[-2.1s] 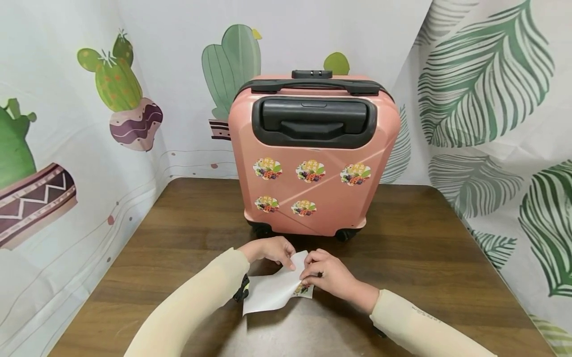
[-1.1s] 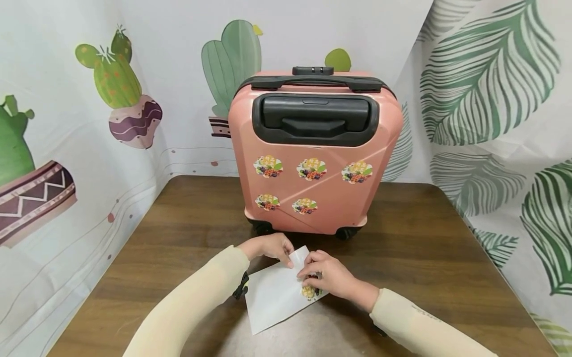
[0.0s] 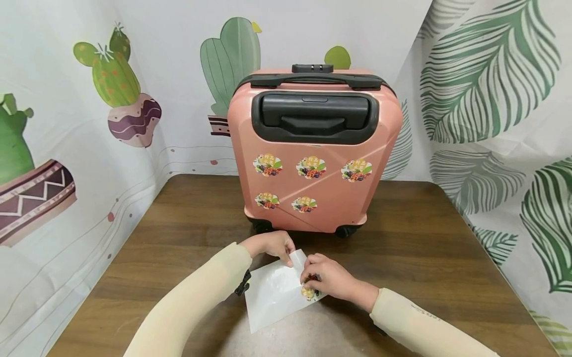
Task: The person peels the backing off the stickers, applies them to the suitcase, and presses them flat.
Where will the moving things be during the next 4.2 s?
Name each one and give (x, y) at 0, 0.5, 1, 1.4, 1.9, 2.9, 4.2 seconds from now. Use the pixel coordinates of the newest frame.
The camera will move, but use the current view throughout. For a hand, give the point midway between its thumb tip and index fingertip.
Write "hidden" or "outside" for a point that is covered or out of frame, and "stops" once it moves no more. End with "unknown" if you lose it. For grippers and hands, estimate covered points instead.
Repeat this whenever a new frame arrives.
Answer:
white sticker backing sheet: (280, 291) (279, 291) (279, 282) (279, 277) (281, 279) (280, 279) (276, 285)
colorful fruit sticker: (312, 291) (311, 289) (306, 286) (303, 285) (306, 286) (307, 278) (305, 276)
left hand: (291, 266) (291, 266) (291, 262) (302, 265) (302, 266) (306, 261) (303, 260)
right hand: (303, 287) (303, 281) (309, 263) (309, 264) (310, 265) (306, 269) (306, 271)

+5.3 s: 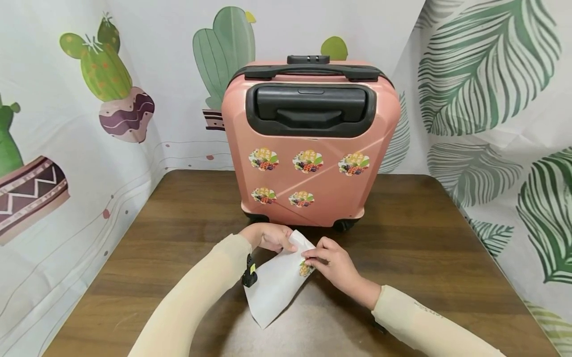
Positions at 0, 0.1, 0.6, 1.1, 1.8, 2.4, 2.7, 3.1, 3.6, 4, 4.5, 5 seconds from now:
colorful fruit sticker: (307, 267) (306, 265) (306, 263) (306, 264) (307, 270) (304, 272) (305, 274) (303, 275) stops
right hand: (305, 261) (305, 260) (306, 258) (306, 258) (307, 265) (307, 268) (306, 268) (306, 269) (306, 272) (308, 273) stops

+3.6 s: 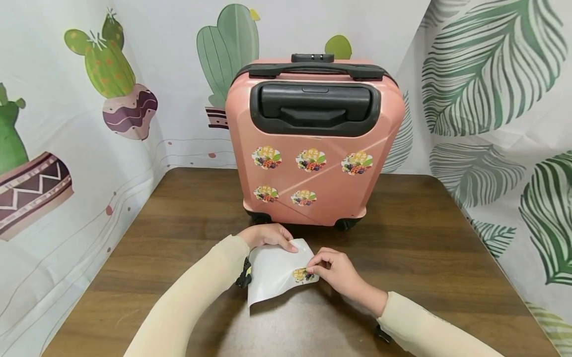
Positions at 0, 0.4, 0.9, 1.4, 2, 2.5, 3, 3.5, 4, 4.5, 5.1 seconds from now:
colorful fruit sticker: (304, 275) (305, 275) (305, 277) (305, 277) (306, 276) (308, 275) (314, 270) (315, 261) (324, 240) (332, 222) (340, 210)
right hand: (308, 271) (309, 271) (311, 273) (313, 274) (315, 274) (316, 273) (321, 267) (327, 258) (337, 241) (345, 226) (354, 213)

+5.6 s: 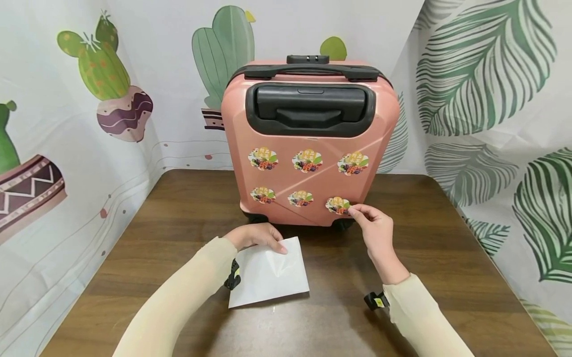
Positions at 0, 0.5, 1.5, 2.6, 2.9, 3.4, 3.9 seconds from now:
white sticker backing sheet: (269, 272) (269, 274) (270, 277) (282, 277) (285, 278) (287, 278) (293, 272)
left hand: (283, 254) (284, 256) (286, 258) (300, 261) (304, 262) (304, 262) (273, 259)
right hand: (352, 207) (353, 205) (354, 202) (350, 215) (331, 244) (321, 264) (329, 260)

